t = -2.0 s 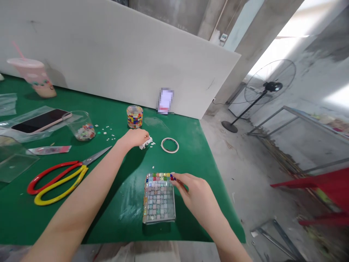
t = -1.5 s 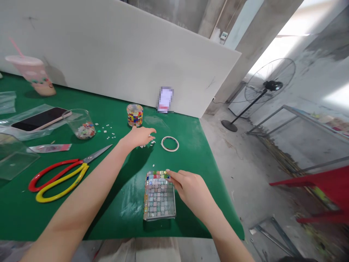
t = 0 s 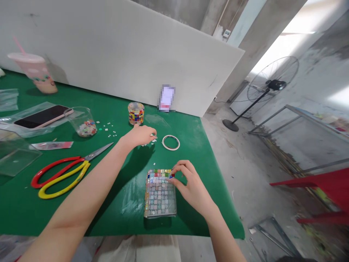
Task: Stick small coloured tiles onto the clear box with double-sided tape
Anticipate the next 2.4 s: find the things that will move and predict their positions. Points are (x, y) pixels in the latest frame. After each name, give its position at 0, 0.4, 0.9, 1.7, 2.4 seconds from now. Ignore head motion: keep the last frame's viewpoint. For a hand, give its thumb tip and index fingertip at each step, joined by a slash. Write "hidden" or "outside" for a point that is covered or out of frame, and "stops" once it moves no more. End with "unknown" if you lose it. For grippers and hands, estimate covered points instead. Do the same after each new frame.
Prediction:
right hand: (171, 178)/(172, 177) (170, 176)/(171, 175) (171, 173)/(173, 168) (169, 168)/(168, 163) (166, 171)/(167, 165)

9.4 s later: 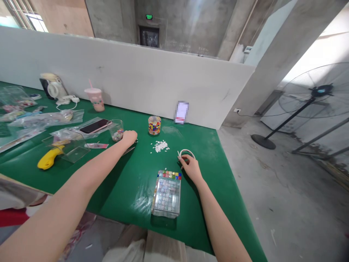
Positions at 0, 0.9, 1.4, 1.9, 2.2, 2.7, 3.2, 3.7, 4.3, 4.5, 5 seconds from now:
clear plastic cup of tiles: (116, 130) (116, 130) (116, 131) (121, 126) (127, 137) (127, 136) (117, 129) (115, 131) stops
left hand: (139, 139)/(136, 135) (145, 145)/(143, 141) (119, 132)/(115, 129) (123, 130)/(122, 125) (127, 138)/(129, 131) (127, 137)/(128, 131) (124, 133)/(122, 129) (125, 132)/(122, 127) (141, 138)/(139, 135) (140, 138)/(139, 135) (120, 123)/(117, 121)

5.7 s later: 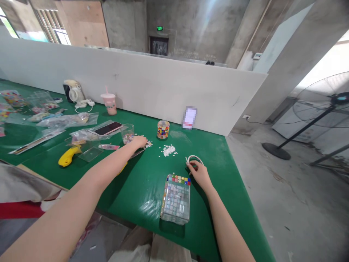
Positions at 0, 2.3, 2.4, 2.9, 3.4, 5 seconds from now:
left hand: (148, 145)/(147, 142) (148, 145)/(147, 142) (149, 147)/(148, 144) (147, 144)/(146, 141) (146, 143)/(145, 139) (172, 148)/(170, 147)

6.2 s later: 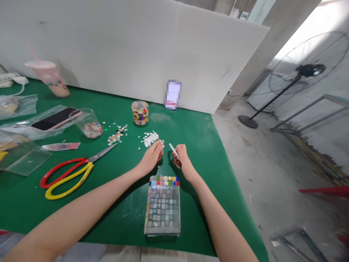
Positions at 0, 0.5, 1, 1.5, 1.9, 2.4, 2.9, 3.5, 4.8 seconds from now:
left hand: (166, 142)/(166, 152) (167, 145)/(163, 154) (170, 147)/(164, 156) (169, 148)/(165, 158) (171, 149)/(165, 159) (173, 152)/(166, 159) (171, 149)/(166, 158) (153, 129)/(150, 140) (163, 143)/(154, 154)
right hand: (175, 147)/(173, 154) (171, 151)/(175, 155) (172, 151)/(178, 157) (173, 153)/(178, 157) (173, 153)/(178, 158) (173, 153)/(178, 157) (172, 152)/(175, 159) (179, 146)/(180, 153) (176, 150)/(175, 153)

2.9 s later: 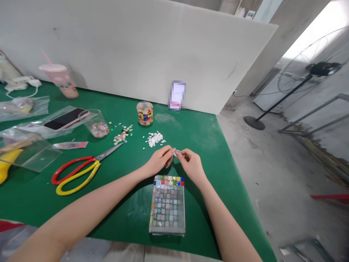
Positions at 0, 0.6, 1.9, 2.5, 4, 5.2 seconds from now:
white double-sided tape roll: (176, 154) (182, 150) (183, 155) (184, 152) stops
left hand: (175, 149)/(170, 158) (158, 129)/(154, 140) (167, 143)/(159, 154) (182, 154)/(173, 169) (172, 176)/(179, 172) (176, 166)/(181, 184)
right hand: (176, 152)/(179, 160) (183, 146)/(184, 154) (180, 150)/(179, 153) (180, 159)/(173, 158) (186, 150)/(181, 150) (188, 151)/(183, 154)

